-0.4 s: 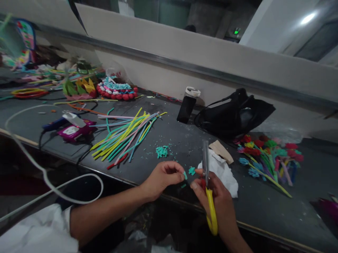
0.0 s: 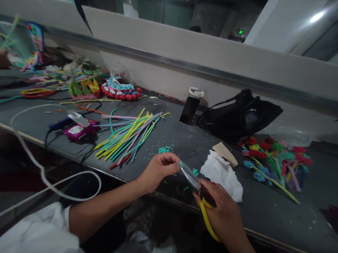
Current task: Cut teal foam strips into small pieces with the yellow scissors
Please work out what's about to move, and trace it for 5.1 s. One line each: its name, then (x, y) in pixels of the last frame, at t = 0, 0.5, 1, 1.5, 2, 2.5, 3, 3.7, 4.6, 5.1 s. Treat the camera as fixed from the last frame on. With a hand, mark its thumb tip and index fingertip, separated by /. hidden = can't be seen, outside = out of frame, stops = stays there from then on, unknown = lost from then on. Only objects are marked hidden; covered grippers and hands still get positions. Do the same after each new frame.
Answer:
yellow-handled scissors: (201, 195) (201, 196) (204, 197) (209, 185) (210, 191) (210, 190) (201, 196) (210, 194) (221, 189) (206, 189)
short teal strip piece: (181, 164) (180, 164) (182, 168) (189, 185) (191, 182) (190, 183) (181, 165) (178, 162) hidden hidden
short teal strip piece: (186, 188) (186, 188) (186, 188) (186, 188) (186, 188) (186, 188) (186, 188) (186, 188) (187, 179) (188, 172)
left hand: (182, 168)/(179, 166) (183, 168)/(178, 166) (183, 170)/(179, 169) (189, 188)/(189, 187) (193, 185)/(190, 184) (193, 184)/(189, 184) (183, 169)/(179, 167) (177, 161)/(175, 162) (182, 189)/(182, 189) (186, 173)/(186, 175)
right hand: (199, 193)/(197, 181) (199, 194)/(198, 183) (196, 192)/(196, 184) (194, 186)/(196, 172) (197, 186)/(200, 176) (195, 187)/(198, 177) (198, 194)/(199, 184) (202, 189)/(206, 182) (208, 184)/(212, 177) (192, 186)/(195, 173)

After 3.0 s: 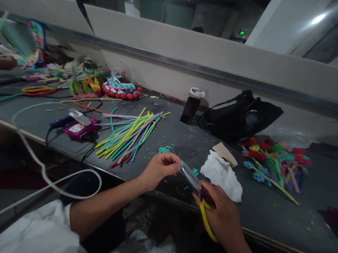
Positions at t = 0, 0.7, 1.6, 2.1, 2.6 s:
yellow-handled scissors: (201, 195) (210, 193) (220, 188) (206, 188) (203, 187)
short teal strip piece: (186, 188) (186, 188) (187, 178) (188, 172) (189, 185)
left hand: (183, 168)/(180, 167) (177, 161)/(175, 161) (182, 188)/(182, 188) (187, 173)/(186, 174) (190, 189)/(187, 186)
right hand: (197, 193)/(199, 183) (202, 189)/(205, 181) (208, 184)/(212, 177) (192, 185)/(195, 173) (187, 188)/(190, 178)

